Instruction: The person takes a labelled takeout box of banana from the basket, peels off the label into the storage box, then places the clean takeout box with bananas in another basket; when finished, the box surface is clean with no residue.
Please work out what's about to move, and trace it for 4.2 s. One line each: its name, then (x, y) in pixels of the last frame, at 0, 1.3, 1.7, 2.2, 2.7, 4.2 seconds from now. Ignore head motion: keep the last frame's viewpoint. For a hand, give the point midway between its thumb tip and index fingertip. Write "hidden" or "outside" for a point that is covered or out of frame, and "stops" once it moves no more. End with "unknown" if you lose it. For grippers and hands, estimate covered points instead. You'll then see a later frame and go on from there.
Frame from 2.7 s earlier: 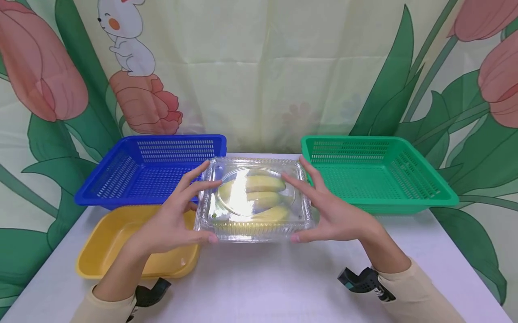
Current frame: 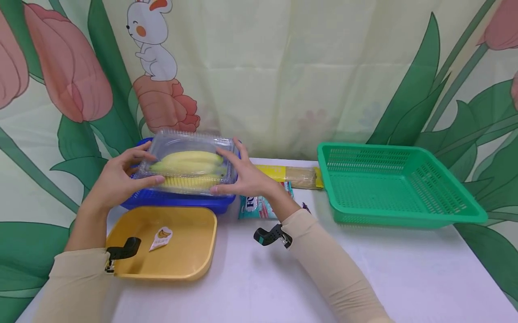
clear plastic takeout box of bananas: (189, 164) (188, 174) (188, 176) (188, 178) (188, 178) (192, 177)
left hand: (160, 168) (159, 179) (160, 175) (161, 177) (163, 180) (162, 169)
right hand: (216, 168) (215, 178) (216, 180) (215, 180) (214, 181) (236, 182)

